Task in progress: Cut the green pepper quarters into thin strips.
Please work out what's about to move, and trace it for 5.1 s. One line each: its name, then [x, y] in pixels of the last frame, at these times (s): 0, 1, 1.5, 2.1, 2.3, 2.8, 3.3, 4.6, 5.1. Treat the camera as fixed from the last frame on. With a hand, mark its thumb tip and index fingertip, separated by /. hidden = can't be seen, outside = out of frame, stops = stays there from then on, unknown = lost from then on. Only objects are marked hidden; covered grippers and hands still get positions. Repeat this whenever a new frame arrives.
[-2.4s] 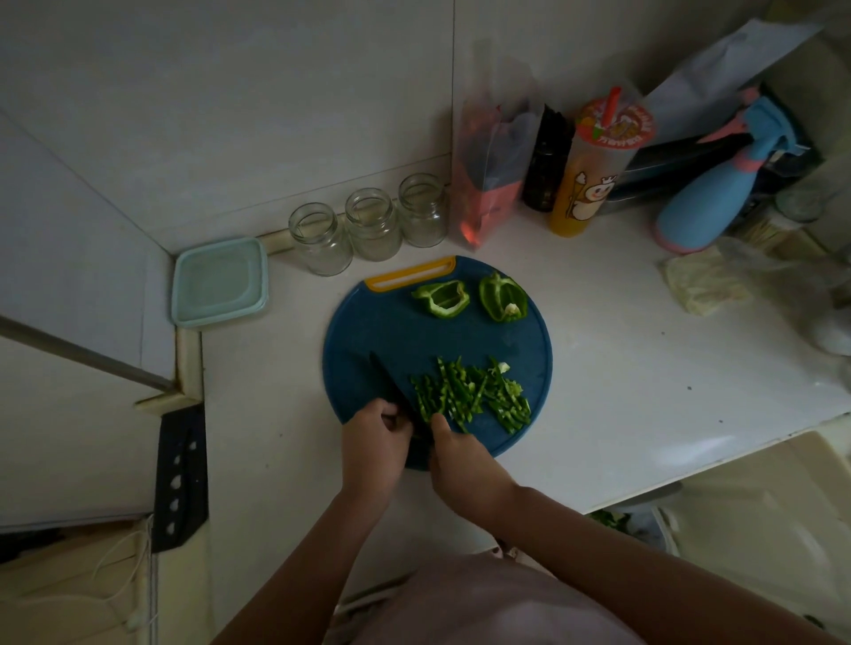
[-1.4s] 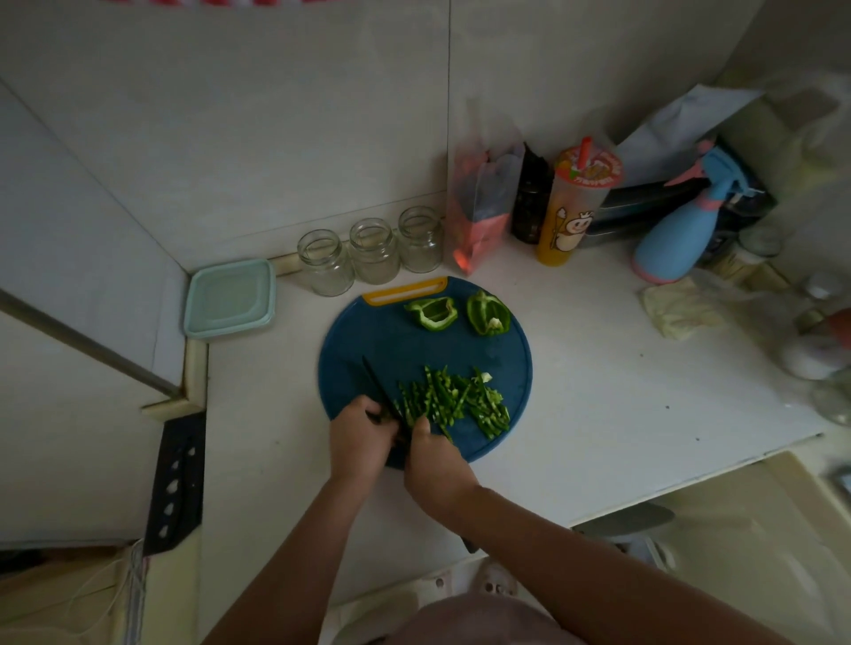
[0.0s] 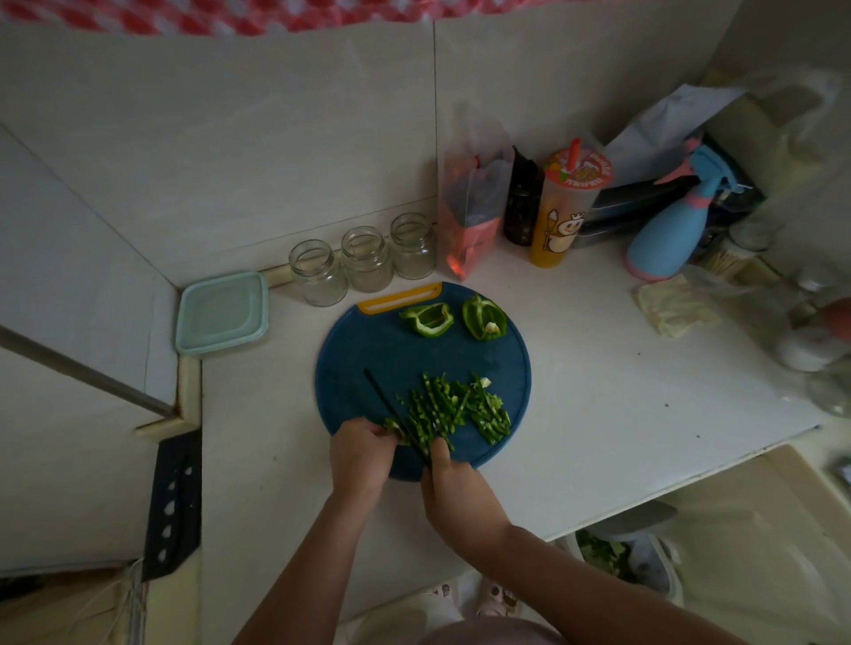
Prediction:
black kitchen knife: [400, 418] [395, 431] [392, 420] [401, 410] [400, 415] [396, 416] [384, 404] [384, 418] [379, 409]
right hand: [429, 469]/[430, 458] [432, 480]/[422, 453] [422, 468]/[415, 447] [419, 453]/[419, 452] [418, 457]/[419, 458] [415, 460]/[413, 458] [399, 450]/[399, 442] [408, 464]/[407, 449] [402, 457]/[401, 440]

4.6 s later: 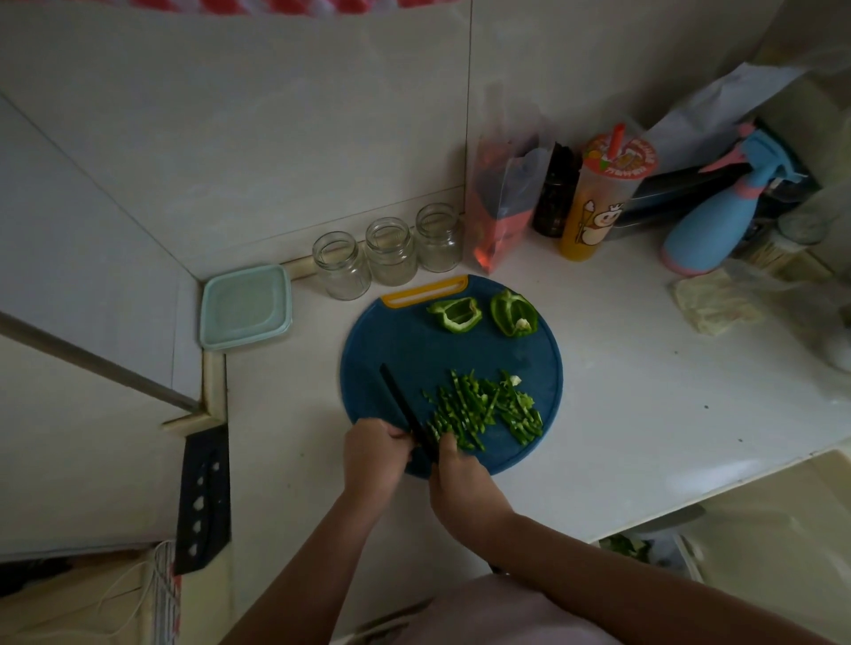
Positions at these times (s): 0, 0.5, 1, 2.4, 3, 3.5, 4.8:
black kitchen knife: [414, 418] [407, 408] [489, 379] [535, 380] [507, 387] [447, 441] [431, 433]
green pepper quarter: [457, 314] [457, 314] [457, 314] [459, 312] [427, 320] [368, 391] [415, 419]
pile of green pepper strips: [483, 408] [483, 408] [465, 412] [467, 415] [467, 415] [483, 408] [503, 396]
left hand: [411, 440]/[419, 451] [412, 434]/[415, 450] [408, 416]/[412, 411] [463, 340]/[444, 296] [433, 338]/[414, 325] [388, 408]/[355, 392] [435, 444]/[409, 419]
right hand: [439, 465]/[437, 450] [432, 457]/[430, 440] [512, 411]/[515, 407] [564, 419]/[560, 403] [521, 423]/[530, 434] [474, 478]/[473, 473] [447, 457]/[461, 465]

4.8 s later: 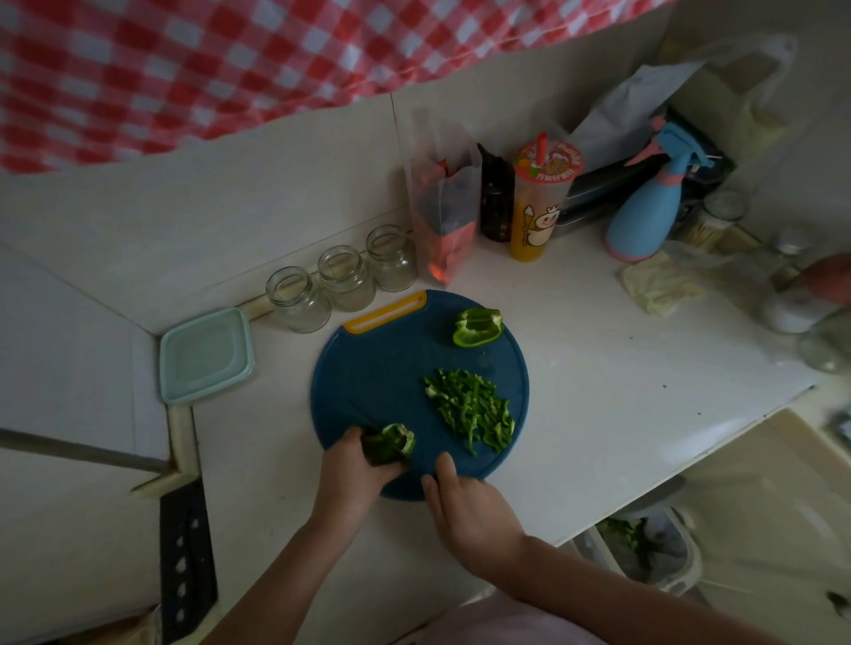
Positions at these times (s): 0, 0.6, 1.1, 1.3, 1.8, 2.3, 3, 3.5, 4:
black kitchen knife: [403, 456] [402, 461] [407, 463] [407, 466] [407, 468] [410, 470] [411, 473] [404, 462] [387, 448]
green pepper quarter: [388, 443] [385, 454] [384, 458] [385, 461] [391, 465] stops
left hand: [411, 465]/[382, 444] [403, 468]/[369, 449] [403, 467]/[368, 453] [409, 484]/[376, 453] [413, 484]/[380, 447] [419, 477]/[384, 452] [425, 487]/[390, 461] [425, 482]/[387, 458] [418, 480]/[382, 458]
right hand: [421, 478]/[437, 483] [422, 485]/[434, 480] [426, 489]/[438, 488] [425, 489]/[436, 488] [424, 490]/[436, 492] [424, 491]/[436, 490] [425, 492]/[436, 491] [422, 488]/[434, 489] [426, 488]/[419, 469]

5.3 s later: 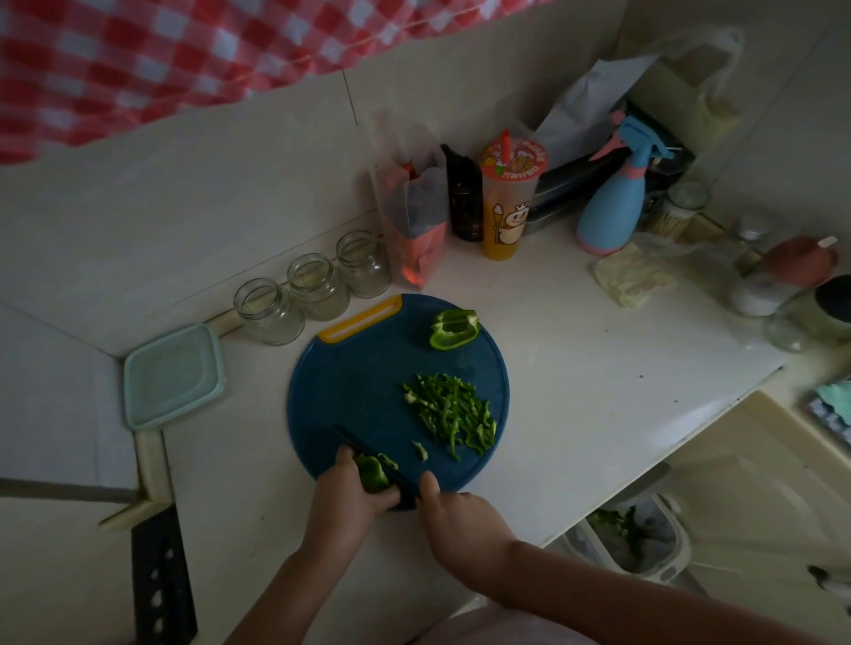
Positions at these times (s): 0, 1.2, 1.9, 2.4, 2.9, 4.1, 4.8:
black kitchen knife: [388, 469] [388, 480] [377, 476] [361, 463] [395, 444] [386, 466] [380, 463]
left hand: [398, 487]/[367, 454] [399, 498]/[372, 464] [397, 499]/[361, 458] [393, 495]/[360, 461] [408, 492]/[379, 454] [401, 481]/[376, 474] [397, 481]/[373, 486]
right hand: [425, 503]/[422, 487] [411, 499]/[420, 489] [430, 511]/[416, 483] [412, 498]/[399, 479] [429, 476]/[437, 462] [448, 501]/[428, 471] [441, 492]/[424, 469]

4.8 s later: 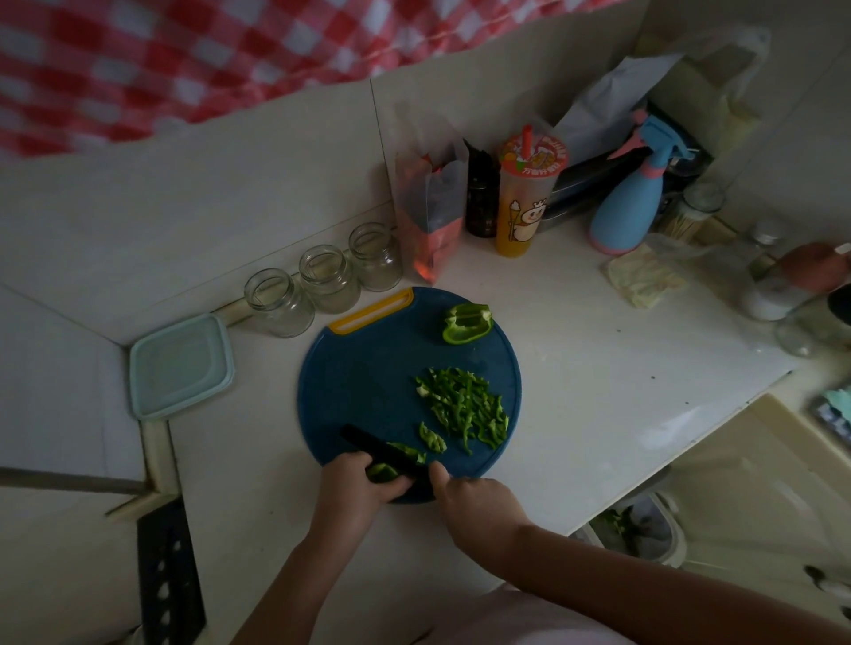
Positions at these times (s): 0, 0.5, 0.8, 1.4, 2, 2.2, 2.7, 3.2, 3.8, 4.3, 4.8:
black kitchen knife: [394, 459] [406, 427] [416, 437] [403, 454] [402, 451] [399, 447] [409, 428] [409, 456] [402, 455] [392, 451] [417, 429]
left hand: [410, 477]/[385, 482] [413, 486]/[399, 456] [418, 476]/[393, 436] [418, 476]/[396, 456] [419, 476]/[397, 458] [419, 476]/[400, 456] [412, 485]/[395, 446] [415, 474]/[391, 454] [419, 472]/[389, 478] [413, 477]/[386, 483] [411, 480]/[386, 439]
right hand: [455, 489]/[437, 466] [440, 466]/[439, 451] [444, 470]/[448, 458] [460, 489]/[447, 469] [461, 487]/[442, 462] [457, 484]/[437, 461] [434, 455]/[439, 452] [452, 483]/[446, 463] [460, 491]/[439, 465] [447, 493]/[428, 464] [440, 467]/[446, 453]

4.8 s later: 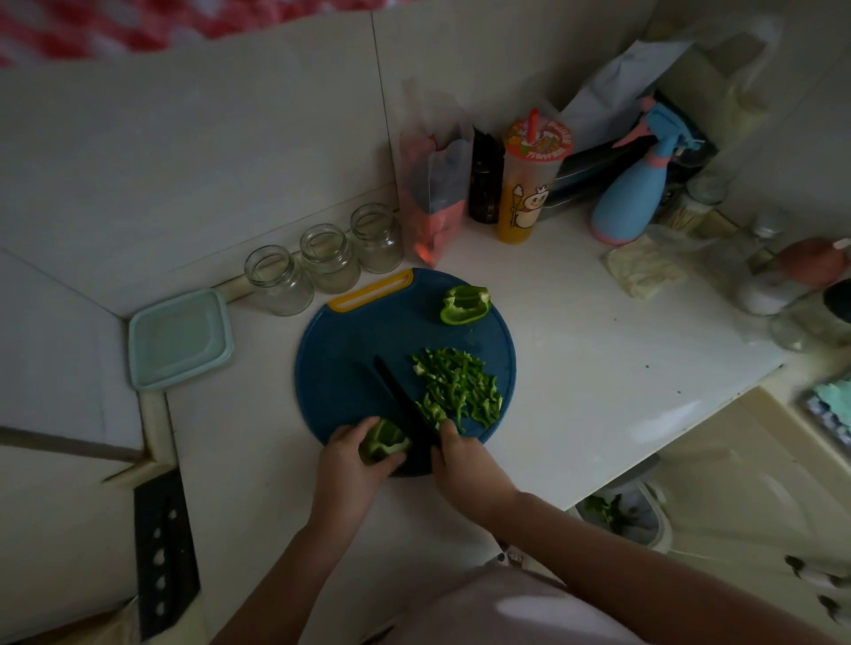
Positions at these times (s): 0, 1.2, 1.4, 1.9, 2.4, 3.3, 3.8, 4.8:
black kitchen knife: [412, 408] [396, 433] [396, 431] [379, 414] [409, 427] [402, 418] [391, 404] [399, 418]
left hand: [405, 457]/[382, 417] [408, 448]/[382, 440] [408, 449]/[386, 439] [409, 446]/[391, 433] [407, 446]/[386, 415] [406, 446]/[383, 404] [404, 447]/[384, 410] [400, 448]/[376, 417]
right hand: [434, 446]/[440, 433] [452, 475]/[434, 450] [450, 471]/[433, 449] [414, 454]/[411, 436] [436, 451]/[441, 435] [433, 449]/[438, 449] [414, 440]/[418, 437] [421, 456]/[432, 461]

